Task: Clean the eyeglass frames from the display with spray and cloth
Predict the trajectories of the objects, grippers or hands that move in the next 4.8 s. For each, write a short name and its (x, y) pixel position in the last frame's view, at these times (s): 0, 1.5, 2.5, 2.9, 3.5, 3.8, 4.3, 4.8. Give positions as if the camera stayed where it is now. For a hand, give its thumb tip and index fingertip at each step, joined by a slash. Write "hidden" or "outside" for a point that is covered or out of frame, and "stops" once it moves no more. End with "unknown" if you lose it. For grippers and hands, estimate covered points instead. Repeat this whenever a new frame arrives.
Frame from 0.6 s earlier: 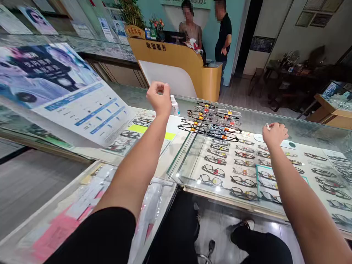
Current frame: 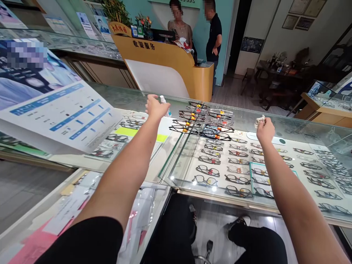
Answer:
beige cleaning cloth: (260, 121) (234, 127) (228, 131) (225, 132) (242, 128) (243, 133) (233, 138) (233, 138)
left hand: (167, 106)/(156, 96) (235, 124)/(228, 127) (223, 114)/(219, 119) (228, 123)/(226, 118) (233, 129)/(228, 125) (242, 149)/(235, 127) (227, 120)/(226, 123) (230, 124)/(227, 127)
right hand: (261, 122)/(259, 121) (231, 121)/(234, 123) (246, 112)/(247, 119) (232, 128)/(241, 117) (259, 107)/(256, 116) (250, 109)/(249, 121) (231, 121)/(240, 125) (230, 122)/(239, 125)

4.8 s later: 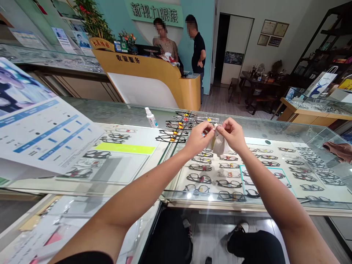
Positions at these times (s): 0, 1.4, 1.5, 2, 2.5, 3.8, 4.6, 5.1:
beige cleaning cloth: (219, 142) (216, 139) (216, 139) (222, 144) (212, 134) (210, 157) (196, 170) (198, 182)
left hand: (215, 130)/(213, 132) (208, 144)/(220, 137) (208, 145)/(220, 136) (213, 153)/(224, 150) (203, 116)/(213, 109) (210, 129)/(203, 132) (206, 156)/(199, 151) (206, 139)/(204, 139)
right hand: (215, 127)/(224, 130) (233, 117)/(235, 120) (233, 117)/(236, 120) (237, 116)/(239, 120) (212, 143)/(212, 142) (223, 152)/(217, 151) (215, 178)/(216, 175) (215, 138)/(211, 138)

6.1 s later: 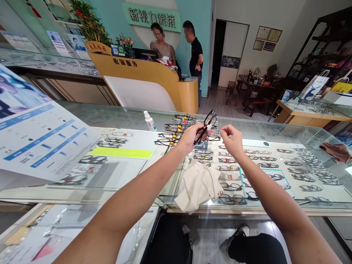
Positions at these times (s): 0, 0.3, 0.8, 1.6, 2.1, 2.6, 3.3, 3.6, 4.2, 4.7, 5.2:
black-framed eyeglasses with tag: (206, 127) (210, 126) (214, 127) (213, 126) (217, 130) (205, 120) (217, 129) (226, 125) stops
left hand: (205, 124)/(204, 127) (211, 126)/(207, 126) (217, 132)/(212, 128) (215, 132)/(211, 128) (218, 138)/(215, 133) (211, 125)/(206, 123) (218, 140)/(212, 126) (181, 113)/(177, 114) (154, 113)/(142, 112) (157, 115)/(152, 115) (157, 113)/(151, 113)
right hand: (222, 132)/(221, 134) (220, 132)/(220, 135) (215, 132)/(216, 133) (231, 122)/(235, 118) (219, 128)/(236, 114) (224, 136)/(226, 118) (212, 131)/(208, 131) (221, 124)/(223, 135) stops

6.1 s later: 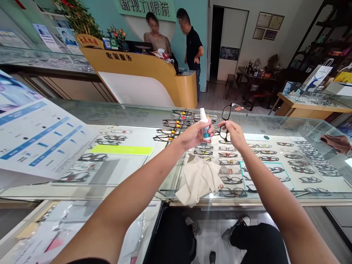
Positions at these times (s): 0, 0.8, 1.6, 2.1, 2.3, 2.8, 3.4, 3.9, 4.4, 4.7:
beige cleaning cloth: (199, 180) (199, 180) (199, 180) (199, 180) (199, 180) (199, 180) (199, 180) (199, 185) (204, 176) (212, 141)
small white spray bottle: (205, 125) (199, 124) (204, 126) (146, 113) (146, 115) (147, 117) (148, 119) (150, 122) stops
black-framed eyeglasses with tag: (225, 122) (218, 126) (225, 121) (233, 117) stops
left hand: (213, 123)/(209, 125) (204, 111)/(203, 126) (207, 115)/(206, 127) (155, 115)/(148, 113) (155, 117)/(148, 114) (156, 120)/(148, 116) (148, 115)/(131, 107) (223, 170)/(223, 168) (220, 164)/(209, 158) (210, 123)/(203, 123)
right hand: (225, 119)/(218, 126) (218, 124)/(211, 133) (227, 116)/(216, 123) (237, 111)/(226, 117) (237, 111)/(227, 117) (237, 111)/(228, 117) (238, 109)/(228, 115) stops

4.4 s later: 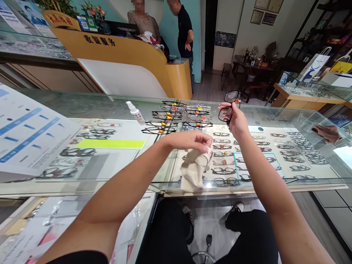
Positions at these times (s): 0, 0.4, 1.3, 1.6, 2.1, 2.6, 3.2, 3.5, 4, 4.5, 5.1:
beige cleaning cloth: (195, 167) (203, 132) (192, 130) (193, 136) (193, 138) (199, 139) (194, 135) (193, 138) (197, 139) (196, 141) (196, 136)
black-framed eyeglasses with tag: (229, 106) (227, 106) (219, 115) (217, 119) (217, 120) (217, 126) (220, 119) (219, 119) (218, 117) (213, 120) (213, 116)
left hand: (211, 156)/(201, 150) (201, 114)/(194, 114) (199, 118)/(196, 118) (194, 138)/(191, 132) (198, 123)/(186, 125) (199, 122)/(191, 124) (201, 117)/(191, 121) (203, 123)/(193, 125) (205, 122)/(195, 126) (207, 125)/(199, 129) (205, 125)/(201, 125)

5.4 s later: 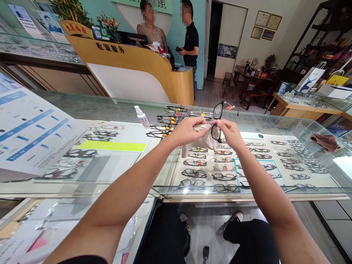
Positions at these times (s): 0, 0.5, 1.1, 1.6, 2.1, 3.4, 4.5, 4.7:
beige cleaning cloth: (199, 139) (209, 144) (215, 143) (211, 144) (211, 145) (212, 145) (209, 142) (208, 140)
left hand: (207, 131)/(204, 131) (215, 138)/(217, 141) (217, 125)/(211, 125) (218, 129)/(213, 129) (215, 129)/(209, 129) (217, 130)/(215, 133) (219, 130)/(218, 129) (218, 132)/(215, 127)
right hand: (215, 119)/(209, 126) (219, 116)/(209, 119) (221, 116)/(210, 118) (221, 116)/(209, 118) (220, 117)/(209, 119) (218, 118)/(207, 118) (221, 115)/(210, 116) (218, 116)/(208, 117)

